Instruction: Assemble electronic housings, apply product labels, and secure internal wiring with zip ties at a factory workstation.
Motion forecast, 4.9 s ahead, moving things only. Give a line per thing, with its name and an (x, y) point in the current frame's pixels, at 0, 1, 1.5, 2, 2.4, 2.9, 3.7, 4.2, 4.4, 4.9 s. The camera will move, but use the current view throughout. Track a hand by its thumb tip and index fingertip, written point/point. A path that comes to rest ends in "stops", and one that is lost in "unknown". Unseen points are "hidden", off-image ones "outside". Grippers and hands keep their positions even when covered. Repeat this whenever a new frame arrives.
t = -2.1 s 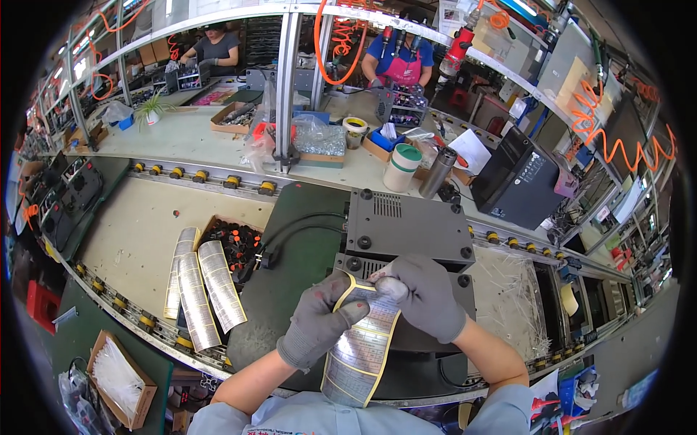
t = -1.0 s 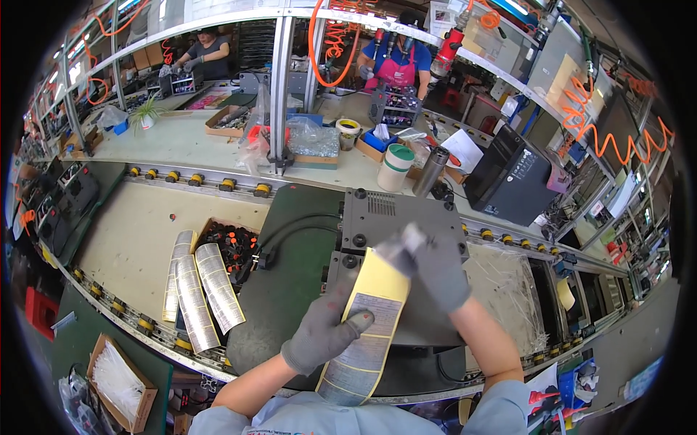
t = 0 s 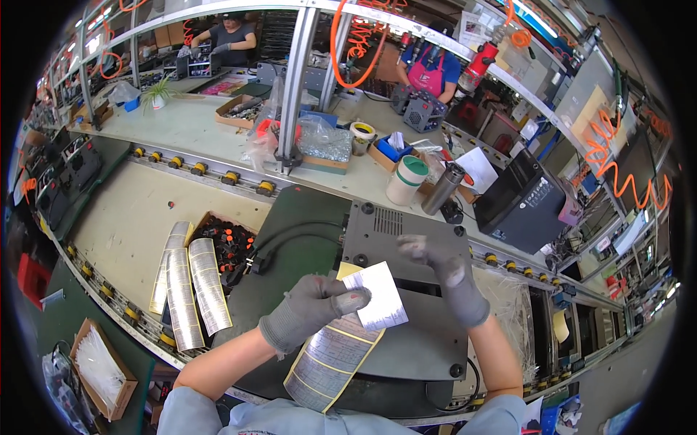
yellow backing strip of silver labels: (332, 353) (352, 188) (332, 206) (332, 205) (333, 205) (345, 197) (408, 166) (370, 339) (370, 350) (370, 402)
silver product label: (376, 296) (403, 237) (414, 238) stops
silver product label: hidden hidden hidden hidden hidden hidden hidden (376, 328) (383, 331) (385, 382)
left hand: (366, 299)/(367, 305) (346, 219)/(349, 206) (386, 239)/(385, 208) (386, 240)/(385, 210) (388, 240)/(388, 214) (402, 220)/(394, 216) (401, 211)/(405, 182) (378, 334)/(384, 284) (370, 355)/(376, 326) (378, 395)/(380, 379)
right hand: (436, 261)/(409, 249) (410, 234)/(416, 242) (420, 236)/(427, 244) (421, 235)/(429, 243) (421, 235)/(428, 243) (423, 235)/(429, 240) (429, 248)/(429, 233) (438, 297)/(434, 280) (411, 334)/(410, 318) (389, 397)/(403, 371)

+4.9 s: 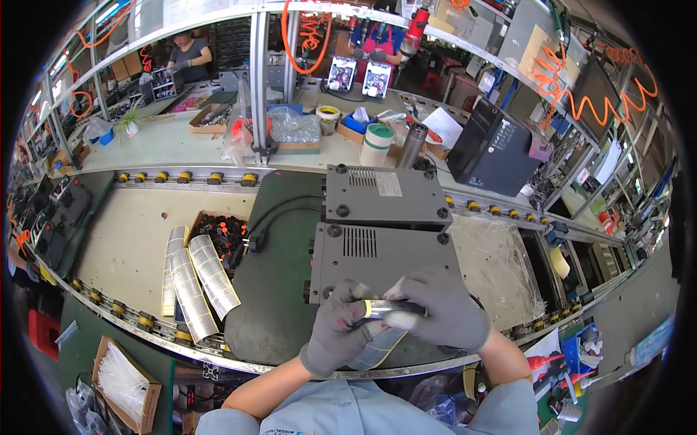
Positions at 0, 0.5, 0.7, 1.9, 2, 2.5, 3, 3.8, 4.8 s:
yellow backing strip of silver labels: (377, 332) (377, 319) (385, 317) (423, 269) (416, 270) (429, 264) (431, 263) (438, 261) (386, 234)
silver product label: (387, 309) (382, 311) (392, 311) (378, 255) (364, 265) (386, 260) (389, 260) (386, 250) (388, 254)
left hand: (384, 326)/(381, 308) (389, 329)/(384, 314) (390, 329)/(388, 313) (343, 274)/(339, 247) (337, 276)/(339, 247) (340, 288)/(348, 255) (360, 282)/(365, 257) (395, 296)/(384, 256) (444, 341)/(450, 302)
right hand: (393, 319)/(399, 293) (383, 329)/(392, 303) (390, 326)/(401, 303) (397, 236)/(395, 238) (381, 246)/(383, 247) (398, 248)/(403, 249) (400, 248)/(406, 249) (427, 230)/(420, 239) (358, 200)/(346, 201)

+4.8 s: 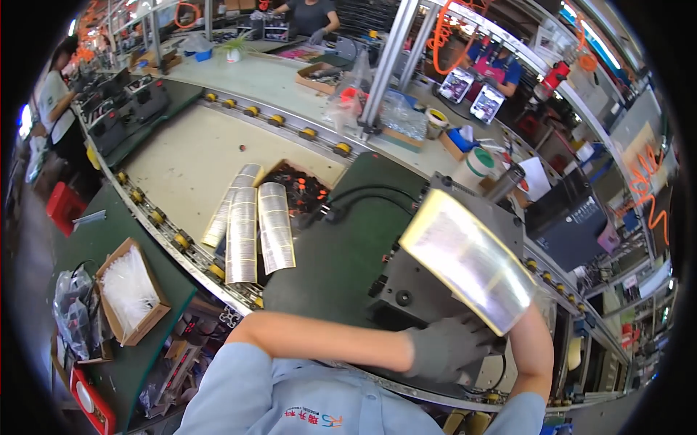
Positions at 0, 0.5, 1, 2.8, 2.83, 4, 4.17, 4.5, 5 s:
yellow backing strip of silver labels: (468, 261) (230, 268) (230, 250) stops
silver product label: (473, 211) (473, 211) (462, 224) hidden hidden hidden hidden hidden hidden
gray electronic housing with power cord: (485, 215) (485, 215) (454, 228) (450, 268) stops
gray electronic housing with power cord: (436, 294) (436, 294) (436, 294) (391, 384) (392, 385) (416, 329) (409, 329) (393, 324) (413, 331)
left hand: (467, 378)/(487, 344) (248, 230)/(267, 235) (409, 180)/(412, 213) (343, 358)/(347, 333) (344, 365)/(347, 334) (349, 326)/(345, 286) (336, 325)/(334, 287) (319, 312)/(317, 294) (330, 326)/(331, 291)
right hand: (452, 217)/(439, 213) (376, 183)/(370, 165) (509, 250)/(496, 249) (475, 381)/(452, 367) (476, 381)/(452, 368) (468, 377)/(476, 365) (465, 378)/(467, 365) (507, 430)/(496, 421) (516, 418)/(510, 412)

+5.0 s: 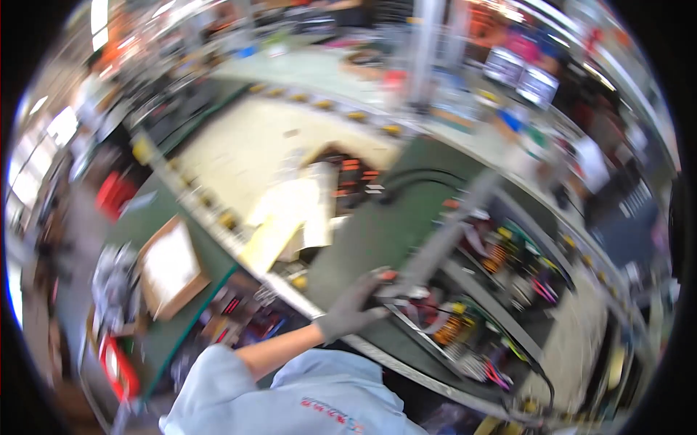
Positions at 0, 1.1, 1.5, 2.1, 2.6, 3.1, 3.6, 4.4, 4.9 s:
white zip tie: hidden (156, 232) (161, 220) (393, 335) (465, 305) (447, 302) (425, 306) (440, 309) (438, 303)
white zip tie: hidden (157, 235) (161, 223) (363, 335) (398, 313) (395, 303) (384, 327) (407, 327) (375, 319)
left hand: (376, 308)/(381, 271) (163, 246)/(162, 244) (167, 227)/(162, 227) (374, 347)/(372, 349) (387, 313)/(387, 305) (406, 306)/(401, 314) (390, 332)/(387, 321) (416, 328)/(413, 316) (364, 344)/(362, 340)
right hand: outside/(547, 430) (547, 382)/(540, 360) (535, 380)/(528, 355) (383, 345)/(385, 324) (480, 318)/(484, 308) (463, 306)/(467, 298) (433, 324)/(436, 318) (450, 316)/(452, 306) (451, 319)/(452, 305)

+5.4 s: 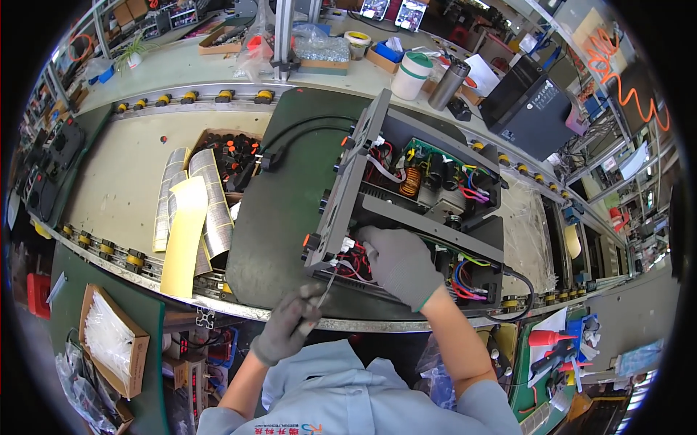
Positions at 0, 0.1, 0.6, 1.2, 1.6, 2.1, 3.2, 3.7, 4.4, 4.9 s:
gray electronic housing with power cord: (431, 174) (431, 174) (431, 174) (431, 174) (431, 174) (431, 174) (431, 174) (431, 174) (421, 154) (416, 149)
white zip tie: hidden hidden hidden hidden (378, 262) (380, 262) (383, 295) (382, 290) (379, 279) (379, 279)
white zip tie: (328, 286) (329, 280) (323, 279) (343, 279) hidden hidden hidden (363, 305) (438, 134) (394, 133)
left hand: (320, 320)/(317, 318) (326, 308)/(325, 306) (314, 301)/(319, 293) (343, 296)/(342, 287) (376, 277)/(366, 264) (377, 274)/(363, 262) (351, 283)/(344, 272) (278, 337)/(326, 238) (347, 169)/(332, 159) (344, 157)/(346, 153)
right hand: (372, 244)/(365, 237) (372, 245)/(361, 235) (374, 244)/(364, 232) (391, 258)/(385, 246) (391, 263)/(385, 247) (397, 257)/(384, 243) (408, 311)/(408, 304) (385, 336)/(380, 329) (443, 128)/(433, 130) (398, 131)/(392, 125)

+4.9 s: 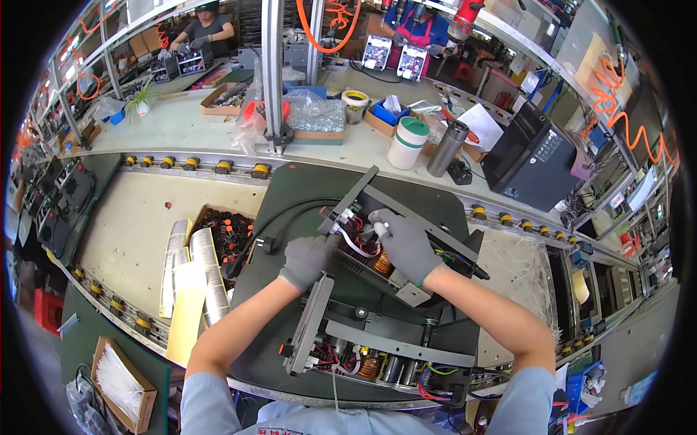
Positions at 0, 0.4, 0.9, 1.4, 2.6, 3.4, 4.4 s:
white zip tie: (377, 228) (384, 236) (384, 228) (382, 238) (377, 243) stops
left hand: (331, 246)/(333, 241) (347, 250)/(345, 247) (361, 250)/(357, 250) (359, 252)/(358, 252) (351, 260)/(351, 255) (369, 254)/(366, 244) (369, 254)/(365, 245)
right hand: (380, 227)/(376, 219) (389, 228)/(381, 219) (379, 228)/(373, 230) (387, 234)/(382, 231) (389, 245)/(384, 240) stops

